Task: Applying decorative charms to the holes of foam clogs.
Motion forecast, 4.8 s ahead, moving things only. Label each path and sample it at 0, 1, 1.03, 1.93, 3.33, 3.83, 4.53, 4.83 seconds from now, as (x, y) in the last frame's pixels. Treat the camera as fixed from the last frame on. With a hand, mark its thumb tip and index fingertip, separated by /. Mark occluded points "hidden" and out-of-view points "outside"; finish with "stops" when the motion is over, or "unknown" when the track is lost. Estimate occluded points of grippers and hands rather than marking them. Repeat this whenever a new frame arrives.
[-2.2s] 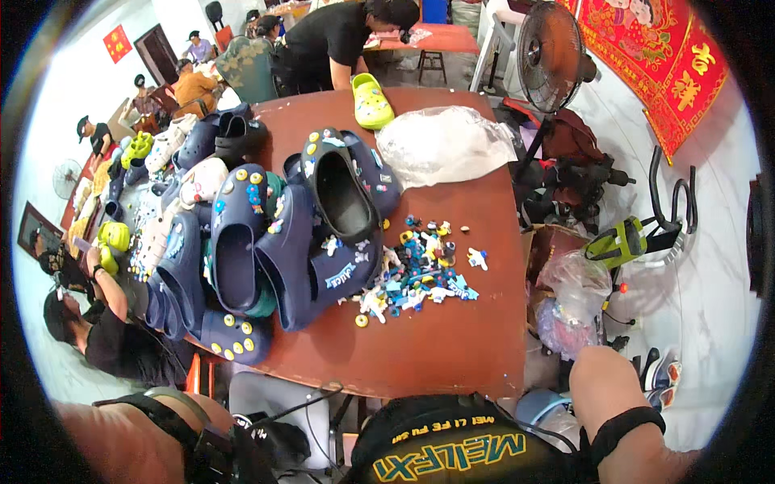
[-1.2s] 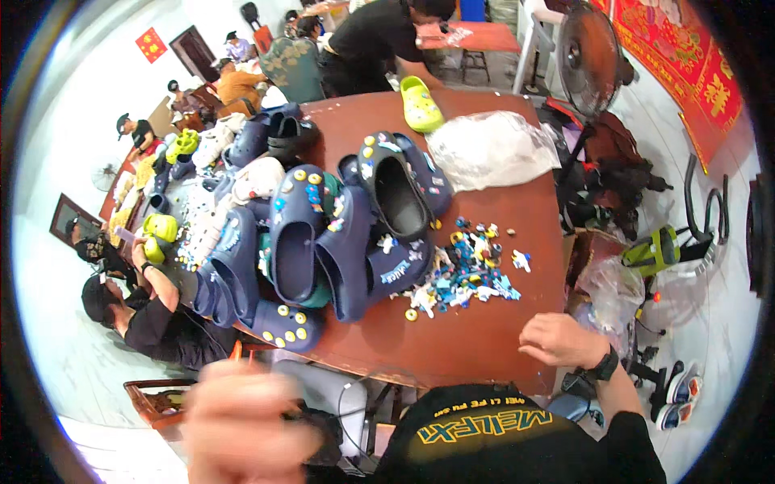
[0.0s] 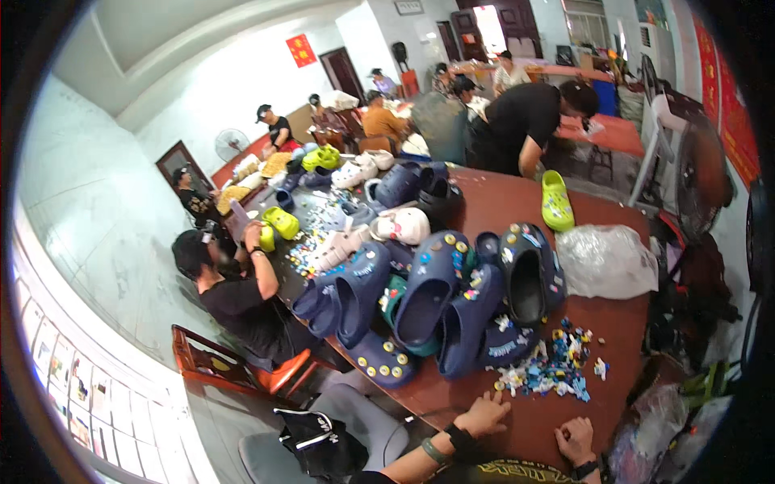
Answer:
navy foam clog: (430, 287) (420, 277) (420, 277) (507, 416) (512, 419) (513, 425) (516, 427) (511, 423)
round yellow charm: (461, 247) (453, 239) (456, 239) (562, 441) (562, 440) (559, 448) stops
left hand: (499, 428)/(505, 408) (439, 269)/(446, 286) (438, 273)/(445, 289) (535, 427)/(525, 429) (535, 419)/(526, 424) (527, 431)/(530, 432) (517, 430)/(499, 436) (514, 432)/(513, 434)
right hand: (556, 434)/(563, 437) (560, 426)/(565, 426) (560, 427)/(565, 427) (554, 418)/(556, 400) (571, 400)/(565, 400) (560, 420)/(557, 406) (551, 400)/(547, 400) (529, 421)/(526, 401)

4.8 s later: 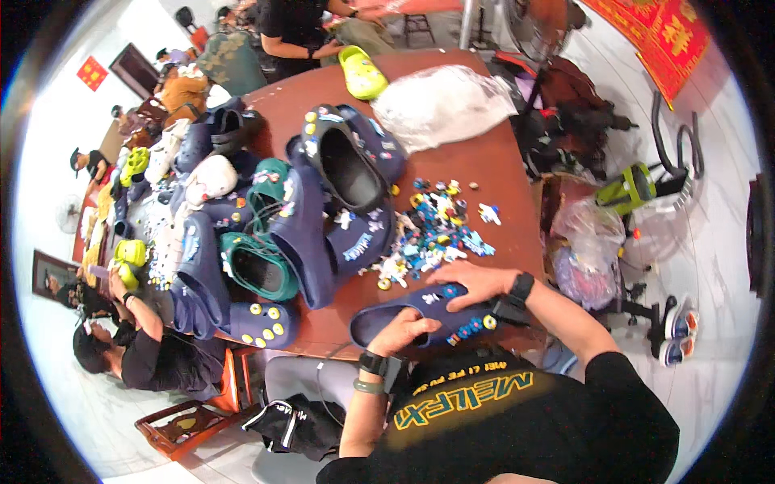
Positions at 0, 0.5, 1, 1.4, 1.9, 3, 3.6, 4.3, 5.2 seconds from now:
round yellow charm: (489, 322) hidden hidden hidden hidden (491, 283) (451, 262) hidden hidden
left hand: (436, 323)/(438, 324) (447, 322)/(437, 330) (448, 318)/(448, 321) (445, 313)/(447, 316) (451, 321)/(449, 327) (427, 303)/(432, 301) (432, 308)/(437, 301) (431, 306)/(437, 303) (433, 307)/(433, 307)
right hand: (445, 303)/(429, 284) (442, 281)/(434, 276) (433, 299)/(421, 291) (431, 288)/(422, 286) (434, 288)/(432, 287) (474, 295)/(470, 263) (466, 321)/(447, 273) (447, 291)/(447, 254) (459, 329)/(448, 291)

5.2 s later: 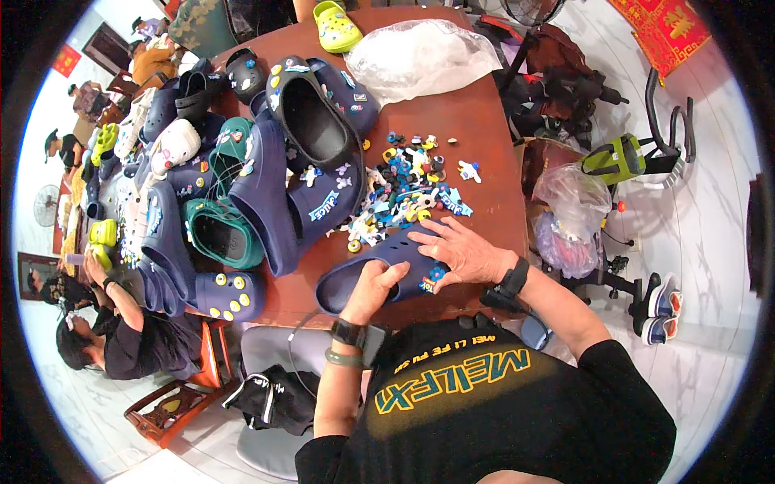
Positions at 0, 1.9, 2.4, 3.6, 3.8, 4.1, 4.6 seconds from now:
left hand: (406, 270)/(407, 269) (407, 271)/(395, 247) (385, 260)/(372, 239) (387, 259)/(379, 244) stops
right hand: (435, 294)/(422, 252) (436, 203)/(432, 194) (438, 207)/(430, 196) (412, 248)/(407, 243) (414, 252)/(409, 245) (416, 253)/(410, 245) (409, 240)/(403, 235)

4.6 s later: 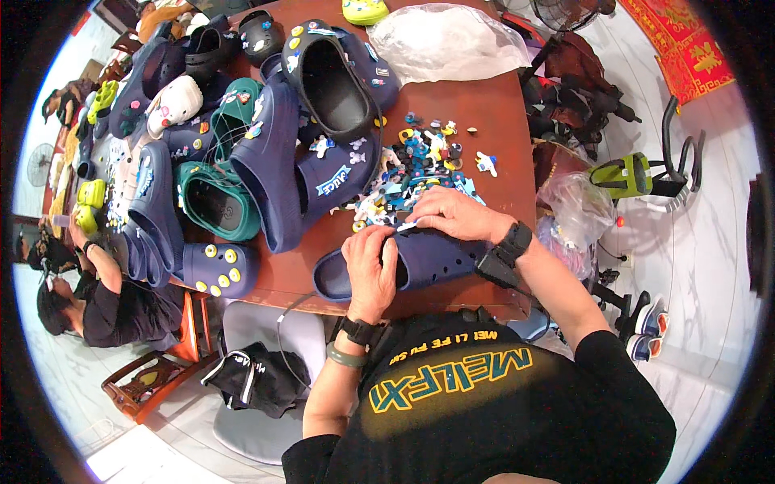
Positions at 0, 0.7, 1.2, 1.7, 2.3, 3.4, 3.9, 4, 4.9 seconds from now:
blue Alice banner charm: hidden hidden hidden (466, 194) (463, 194) (434, 277) (435, 275) (436, 275) (442, 270)
right hand: (418, 228)/(411, 222) (426, 244)/(425, 240) (430, 239)/(426, 234) (487, 161)/(486, 155) (463, 206)/(462, 192) (444, 277)/(453, 269) (443, 275)/(452, 262) (445, 275)/(453, 264) (468, 214)/(459, 201)

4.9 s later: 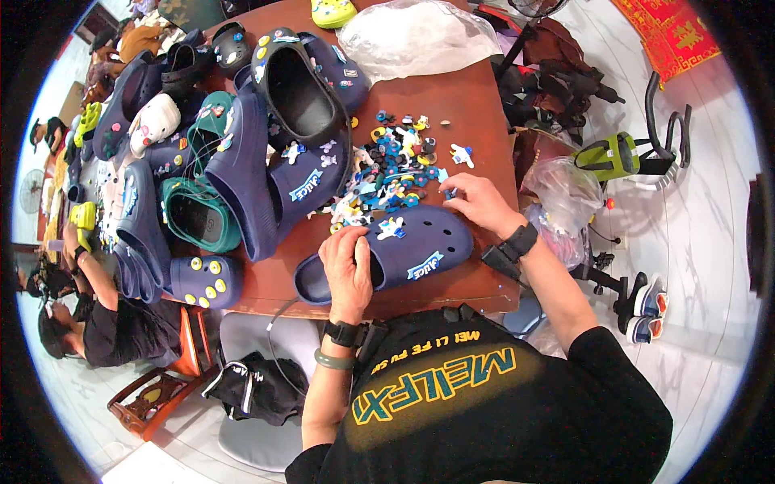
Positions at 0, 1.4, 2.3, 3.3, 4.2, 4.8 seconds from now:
blue flower charm: (449, 194) (427, 223) stops
right hand: (449, 207)/(438, 194) (436, 203)/(440, 205) (440, 190)/(440, 174) (448, 165)/(440, 147) (453, 246)/(450, 246) (446, 253)/(462, 243)

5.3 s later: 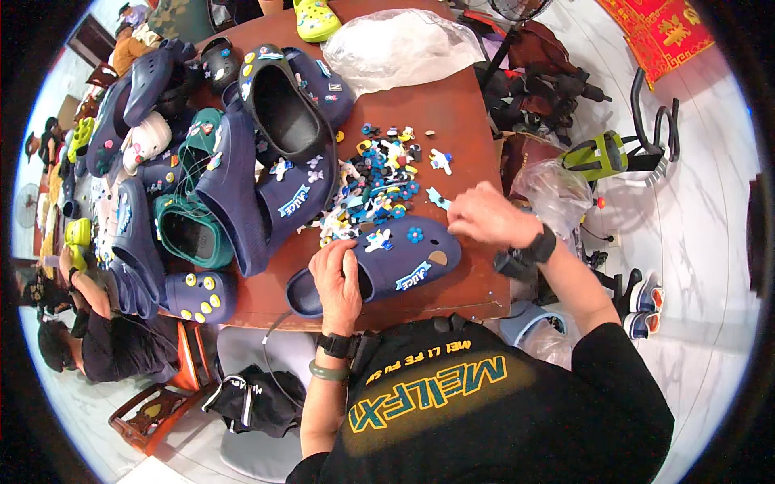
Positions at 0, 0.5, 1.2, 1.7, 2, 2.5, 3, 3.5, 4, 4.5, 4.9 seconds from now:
navy foam clog: (377, 264) (377, 268) (386, 264) (385, 244) (399, 247) (377, 257) (384, 260) (387, 258) (220, 180) (196, 197) (196, 197)
white and blue figure charm: (379, 240) (381, 244) hidden hidden hidden (382, 235) (383, 239) (401, 231) (172, 164) (163, 172) (163, 172)
blue Alice banner charm: (413, 276) (416, 280) (423, 272) (424, 252) (433, 255) (418, 267) (418, 271) (439, 263) (217, 123) hidden hidden
blue flower charm: (415, 235) (418, 238) hidden hidden hidden (419, 229) (419, 233) (435, 224) (181, 124) hidden hidden
brown rounded charm: (438, 258) (440, 261) hidden hidden hidden (441, 253) (442, 254) (458, 247) (207, 97) hidden hidden
left hand: (350, 255)/(352, 246) (354, 258)/(356, 248) (359, 250)/(359, 258) (364, 239)/(361, 227) (372, 241)/(369, 232) (358, 248)/(357, 239) (337, 268)/(325, 252) (305, 279)/(298, 272) (205, 268)/(205, 254) (164, 253)/(146, 265) (152, 239)/(145, 236)
right hand: (451, 227)/(457, 222) (426, 158)/(421, 148) (441, 240)/(444, 240) (437, 222)/(435, 210) (444, 230)/(440, 208) (439, 234)/(438, 218) (451, 239)/(445, 224) (473, 221)/(457, 213) (461, 224)/(455, 223) (444, 240)/(445, 239) (439, 245)/(443, 243)

